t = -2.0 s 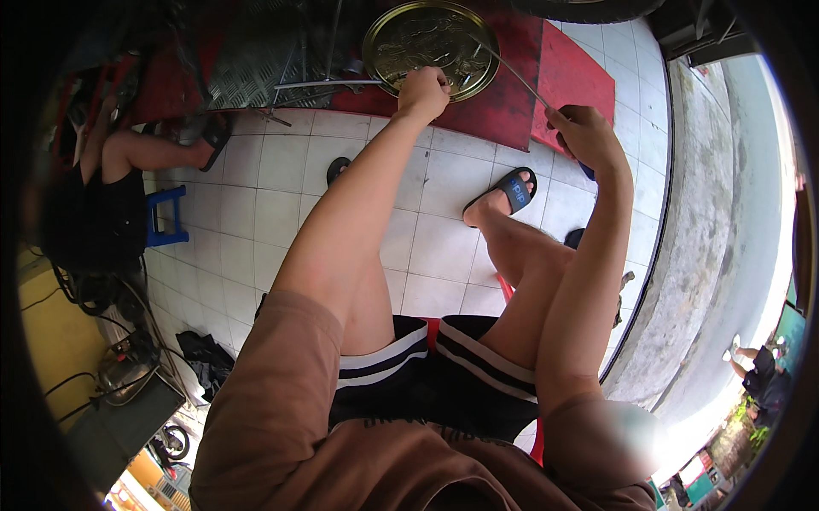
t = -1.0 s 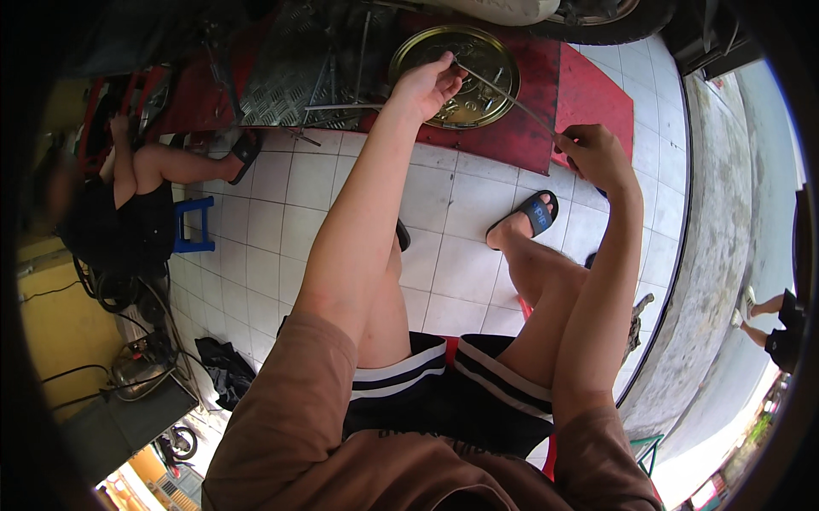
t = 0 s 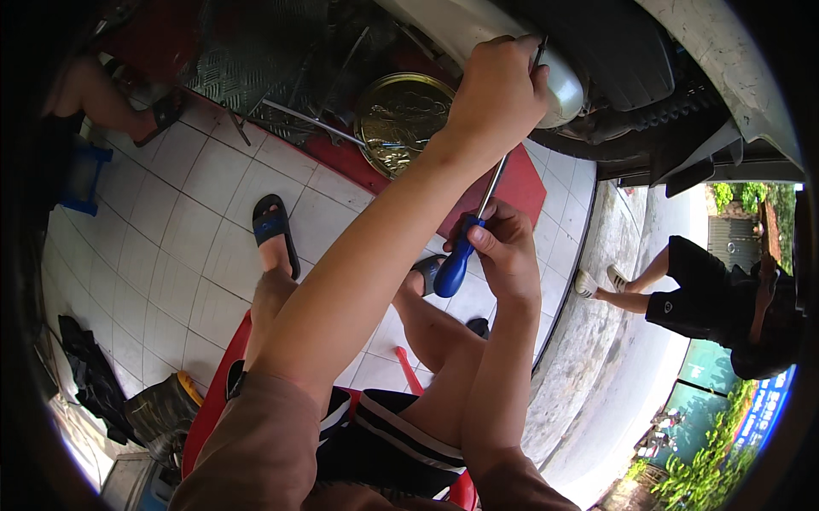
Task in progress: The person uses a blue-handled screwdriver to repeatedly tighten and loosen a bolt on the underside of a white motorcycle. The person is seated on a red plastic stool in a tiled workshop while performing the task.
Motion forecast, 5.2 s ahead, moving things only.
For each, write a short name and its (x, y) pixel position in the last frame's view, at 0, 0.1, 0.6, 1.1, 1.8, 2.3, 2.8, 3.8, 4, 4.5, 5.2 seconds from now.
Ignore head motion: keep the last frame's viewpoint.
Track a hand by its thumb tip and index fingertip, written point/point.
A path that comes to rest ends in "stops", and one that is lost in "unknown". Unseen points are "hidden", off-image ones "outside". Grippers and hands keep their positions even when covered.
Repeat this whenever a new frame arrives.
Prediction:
blue-handled screwdriver: (479, 217) (482, 218) (496, 202) (526, 195) (479, 150) (475, 146) (493, 153) (464, 153) (515, 159) (491, 160) (502, 155)
left hand: (545, 74)/(538, 48) (547, 81)/(541, 46) (549, 94)/(539, 47) (562, 72)/(543, 45) (409, 227)/(424, 270) (429, 248)/(412, 247) (440, 234)/(446, 249) (443, 247)/(425, 231) (442, 236)/(487, 279) (455, 246)/(449, 256) (433, 222)/(480, 264)
right hand: (468, 227)/(476, 220) (477, 226)/(479, 216) (498, 211)/(491, 199) (556, 213)/(510, 184) (494, 152)/(461, 127) (483, 150)/(445, 127) (499, 167)/(457, 128) (473, 145)/(438, 146) (514, 161)/(470, 139) (502, 153)/(461, 141) (508, 165)/(476, 132)

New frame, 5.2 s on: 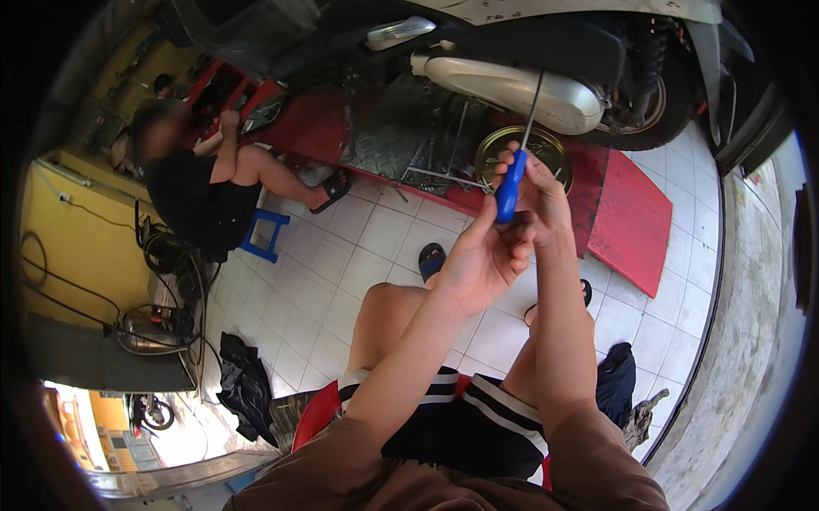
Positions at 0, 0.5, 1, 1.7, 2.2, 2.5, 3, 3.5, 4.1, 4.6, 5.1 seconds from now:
left hand: (487, 196)/(528, 221) (502, 209)/(495, 201) (472, 191)/(505, 205) (479, 197)/(520, 214) (515, 217)/(503, 202) (501, 202)/(517, 214) (524, 223)/(507, 217) (530, 217)/(514, 204) (514, 205)/(529, 247) (522, 216)/(509, 216) (499, 204)/(493, 202)
right hand: (532, 158)/(510, 146) (513, 163)/(506, 165) (527, 159)/(510, 158) (522, 157)/(499, 156) (528, 153)/(504, 164) (533, 153)/(504, 154) (533, 152)/(518, 156) (548, 149)/(526, 144) (549, 154)/(532, 149) (542, 153)/(521, 154) (522, 151)/(503, 153)

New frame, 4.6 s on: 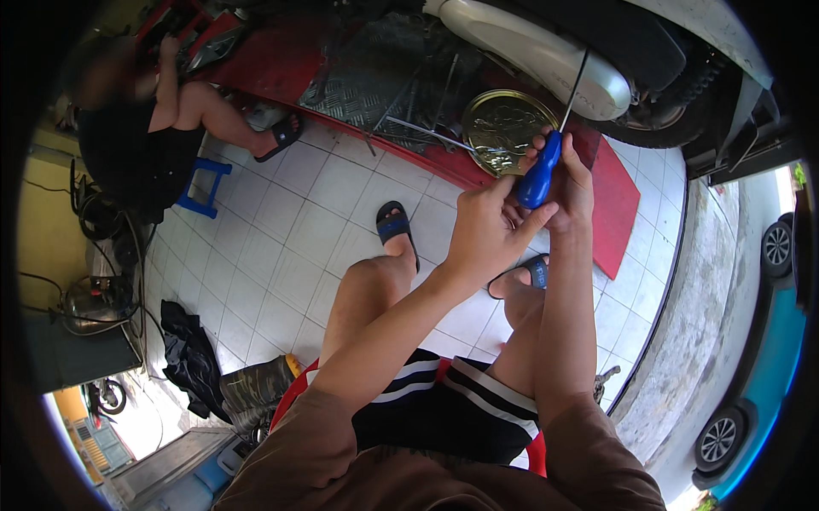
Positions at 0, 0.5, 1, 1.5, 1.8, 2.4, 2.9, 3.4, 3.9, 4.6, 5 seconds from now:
blue-handled screwdriver: (557, 134) (539, 126) (547, 130) (548, 136) (549, 134) (542, 131) (555, 136) (563, 133) (563, 213) (598, 195) (591, 199)
left hand: (549, 206)/(530, 202) (521, 187)/(509, 181) (532, 191)/(520, 186) (535, 199)/(520, 186) (534, 200)/(521, 169) (528, 191)/(523, 206) (535, 193)/(532, 211) (544, 191)/(544, 205) (496, 252)/(477, 233) (525, 168)/(527, 164) (516, 156)/(517, 154)
right hand: (572, 137)/(545, 132) (552, 131)/(526, 126) (563, 138)/(536, 123) (562, 132)/(539, 130) (557, 133)/(538, 139) (554, 133)/(533, 136) (566, 133)/(543, 141) (572, 139)/(542, 137) (566, 219)/(572, 228) (594, 202)/(593, 208) (591, 202)/(591, 209)

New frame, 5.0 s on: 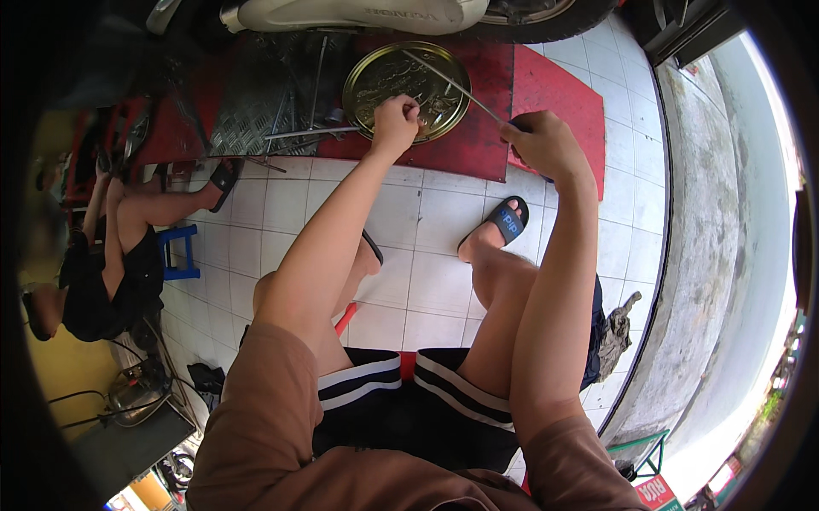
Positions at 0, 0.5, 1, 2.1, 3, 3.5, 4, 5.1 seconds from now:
blue-handled screwdriver: (504, 124) (461, 130) (450, 131) (441, 127) (447, 120) (451, 129) (430, 196) (535, 132)
small dark screw: (413, 107) (307, 121) (297, 113) (296, 105) (297, 100) (299, 99) (333, 84) outside
left hand: (415, 109)/(416, 106) (295, 124)/(302, 117) (280, 107)/(293, 105) (282, 101)/(293, 101) (290, 102)/(295, 99) (294, 101)/(299, 98) (333, 84)/(343, 82) outside
right hand: (502, 128)/(512, 136) (468, 138)/(486, 144) (456, 138)/(476, 143) (450, 138)/(450, 115) (461, 128)/(456, 111) (462, 138)/(456, 124) (446, 217)/(447, 210) (536, 125)/(526, 132)

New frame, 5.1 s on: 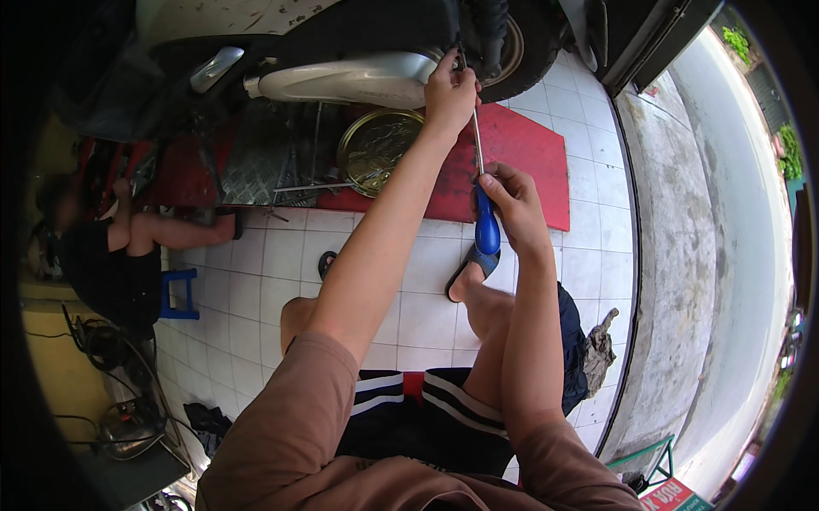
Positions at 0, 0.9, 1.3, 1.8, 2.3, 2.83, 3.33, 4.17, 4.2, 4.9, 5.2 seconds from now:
blue-handled screwdriver: (482, 179) (436, 155) (443, 156) (462, 152) (448, 162) (466, 147) (458, 150) (452, 159) (454, 162) (465, 145) (460, 153)
left hand: (471, 69)/(458, 50) (395, 211)/(436, 224) (435, 227)/(427, 221) (437, 221)/(476, 229) (452, 227)/(435, 225) (434, 215)/(496, 228) (468, 221)/(450, 226) (463, 237)/(443, 221) (465, 237)/(444, 220) (446, 213)/(487, 220) (477, 224)/(453, 242)
right hand: (479, 174)/(474, 180) (450, 150)/(426, 148) (451, 155)/(427, 164) (479, 154)/(445, 146) (454, 159)/(442, 170) (480, 148)/(448, 146) (474, 144)/(460, 166) (460, 151)/(445, 166) (459, 150)/(444, 165) (479, 139)/(452, 143) (465, 144)/(446, 166)

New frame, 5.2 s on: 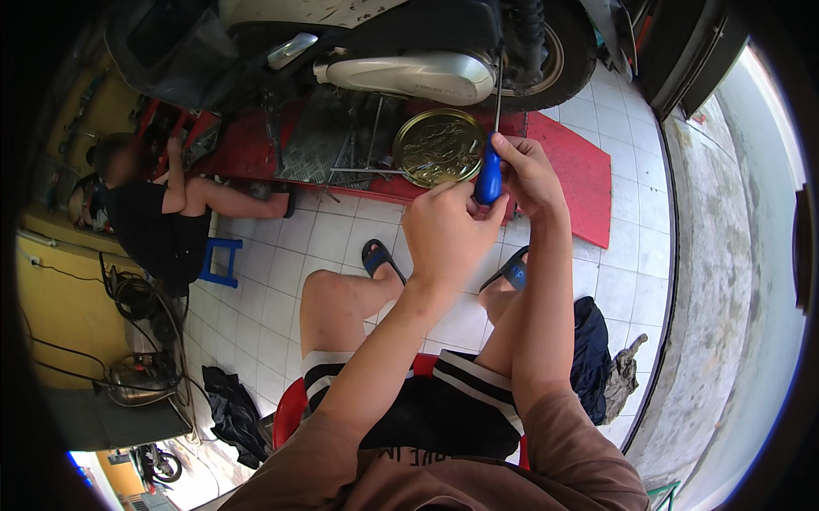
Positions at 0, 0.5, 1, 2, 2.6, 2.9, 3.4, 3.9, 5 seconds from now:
left hand: (505, 196)/(483, 210) (490, 178)/(521, 185) (512, 185)/(481, 200) (499, 189)/(487, 177) (456, 172)/(492, 179) (508, 193)/(483, 192) (465, 170)/(502, 193) (511, 195)/(492, 200) (508, 191)/(493, 193)
right hand: (501, 130)/(485, 149) (515, 131)/(484, 124) (498, 123)/(487, 139) (488, 132)/(484, 139) (496, 127)/(478, 134) (503, 130)/(489, 142) (503, 125)/(471, 122) (492, 129)/(484, 148) (492, 129)/(487, 153)

